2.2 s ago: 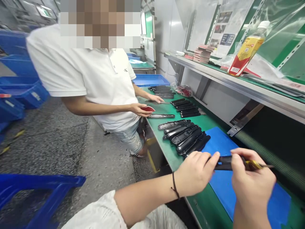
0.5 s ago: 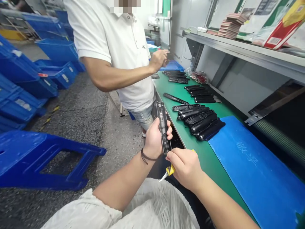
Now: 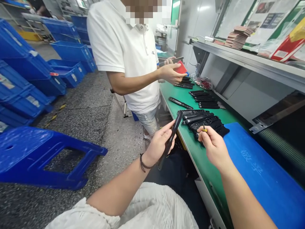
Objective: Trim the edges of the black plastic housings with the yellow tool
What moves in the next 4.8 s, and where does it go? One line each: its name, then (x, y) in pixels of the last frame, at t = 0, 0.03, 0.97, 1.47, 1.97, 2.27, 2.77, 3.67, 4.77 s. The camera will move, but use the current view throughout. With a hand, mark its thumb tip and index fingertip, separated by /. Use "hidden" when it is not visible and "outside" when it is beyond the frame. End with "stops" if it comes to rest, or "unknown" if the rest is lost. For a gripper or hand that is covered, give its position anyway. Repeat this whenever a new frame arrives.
yellow trimming tool: (205, 130) (205, 130) (224, 140) (206, 145) (203, 147) (196, 149) (191, 150) (184, 143) (203, 143)
long black plastic housing: (171, 139) (171, 140) (191, 146) (185, 137) (184, 133) (180, 126) (168, 124) (157, 120) (179, 139)
left hand: (172, 130)/(175, 119) (173, 131)/(176, 120) (191, 142)/(192, 133) (189, 128)/(191, 120) (187, 123)/(188, 114) (184, 117)/(184, 109) (168, 110)/(169, 116) (153, 110)/(156, 119) (180, 132)/(177, 139)
right hand: (201, 132)/(196, 131) (203, 131)/(197, 131) (195, 141)/(206, 140) (178, 153)/(191, 146) (177, 153)/(187, 149) (167, 163)/(183, 153) (169, 153)/(180, 157) (174, 145)/(178, 132) (194, 141)/(191, 144)

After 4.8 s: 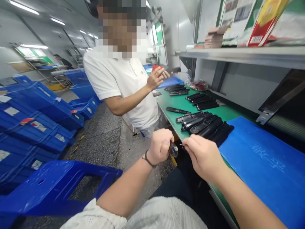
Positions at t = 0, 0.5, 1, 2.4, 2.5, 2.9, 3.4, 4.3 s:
yellow trimming tool: (195, 148) (207, 138) (190, 163) (202, 149) (201, 145) (211, 145) (206, 147) (196, 154)
long black plastic housing: (171, 148) (183, 137) (174, 152) (179, 163) (178, 161) (181, 166) (178, 165) (174, 143)
left hand: (169, 141)/(170, 149) (167, 159)/(166, 156) (169, 148)/(176, 148) (179, 144)/(184, 157) (179, 145)/(183, 157) (182, 149)/(185, 164) (181, 138)/(181, 154) (168, 118)/(172, 135)
right hand: (186, 148)/(184, 151) (193, 137)/(202, 148) (173, 161)/(182, 166) (190, 144)/(193, 150) (189, 144)/(193, 145) (185, 148)/(199, 151) (178, 153)/(193, 154) (168, 166)/(182, 160)

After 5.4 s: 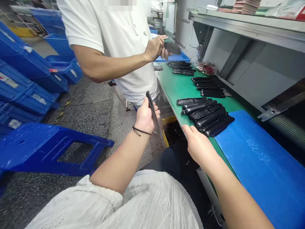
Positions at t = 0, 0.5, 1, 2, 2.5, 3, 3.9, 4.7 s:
yellow trimming tool: hidden hidden (212, 134) (212, 141) (212, 145) (207, 145) (217, 143) (233, 140)
long black plastic housing: (154, 114) (162, 117) (173, 115) (191, 135) (180, 131) (172, 127) (177, 131) (191, 159)
left hand: (146, 95)/(153, 104) (155, 99)/(158, 109) (160, 91)/(167, 101) (189, 122)/(185, 133) unknown

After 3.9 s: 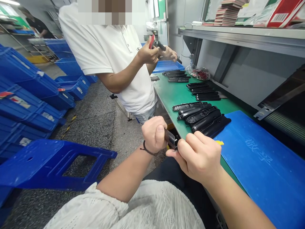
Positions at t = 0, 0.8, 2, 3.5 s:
yellow trimming tool: (203, 144) (217, 139) (221, 138) (228, 130)
long black plastic housing: (167, 136) (180, 162) (179, 139) (183, 147)
left hand: (162, 126)/(164, 135) (197, 158)/(178, 165) (177, 124)/(170, 137) (192, 135)/(185, 150)
right hand: (168, 153)/(185, 155) (183, 148)/(201, 151) (180, 141)/(200, 147) (201, 132)/(211, 140)

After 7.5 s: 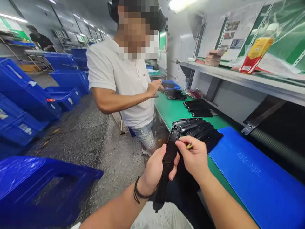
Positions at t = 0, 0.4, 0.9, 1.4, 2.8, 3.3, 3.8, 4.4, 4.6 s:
yellow trimming tool: (190, 146) (175, 151) (167, 169) (172, 153) (202, 138) (193, 143) (189, 144) (183, 149) (180, 151)
long black plastic housing: (167, 165) (148, 143) (148, 134) (163, 138) hidden (171, 152) (169, 145) (163, 144) (162, 140)
right hand: (175, 143)/(174, 149) (163, 149)/(165, 141) (158, 162)/(156, 167) (164, 151)/(163, 156) (180, 140)/(191, 144) (169, 150)/(181, 148) (163, 155)/(177, 153) (158, 160)/(169, 152) (154, 167)/(168, 157)

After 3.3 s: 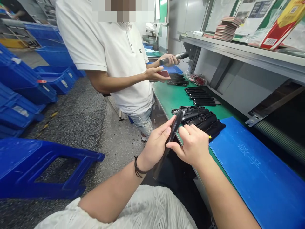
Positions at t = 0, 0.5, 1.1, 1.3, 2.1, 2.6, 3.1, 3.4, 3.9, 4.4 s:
yellow trimming tool: (194, 135) (189, 136) (182, 142) (179, 143) (178, 144) (175, 140) (181, 145) (186, 143) (195, 142) (193, 137)
long black plastic housing: (168, 144) (166, 137) (160, 135) (158, 130) (140, 117) (163, 129) (159, 142) (164, 148) (164, 143) (160, 160)
left hand: (173, 126)/(176, 116) (170, 121)/(173, 113) (164, 119)/(166, 109) (159, 114)/(162, 106) (134, 106)/(136, 104) (155, 113)/(152, 106) (160, 130)/(157, 141) (166, 136)/(159, 144) (164, 129)/(162, 147) (164, 129)/(169, 146)
right hand: (166, 142)/(181, 140) (159, 148)/(175, 145) (153, 152)/(167, 143) (148, 160)/(165, 149) (165, 143)/(167, 141) (163, 138)/(166, 142) (168, 145)/(171, 146) (155, 158)/(173, 151) (159, 150)/(179, 151) (172, 139)/(182, 138)

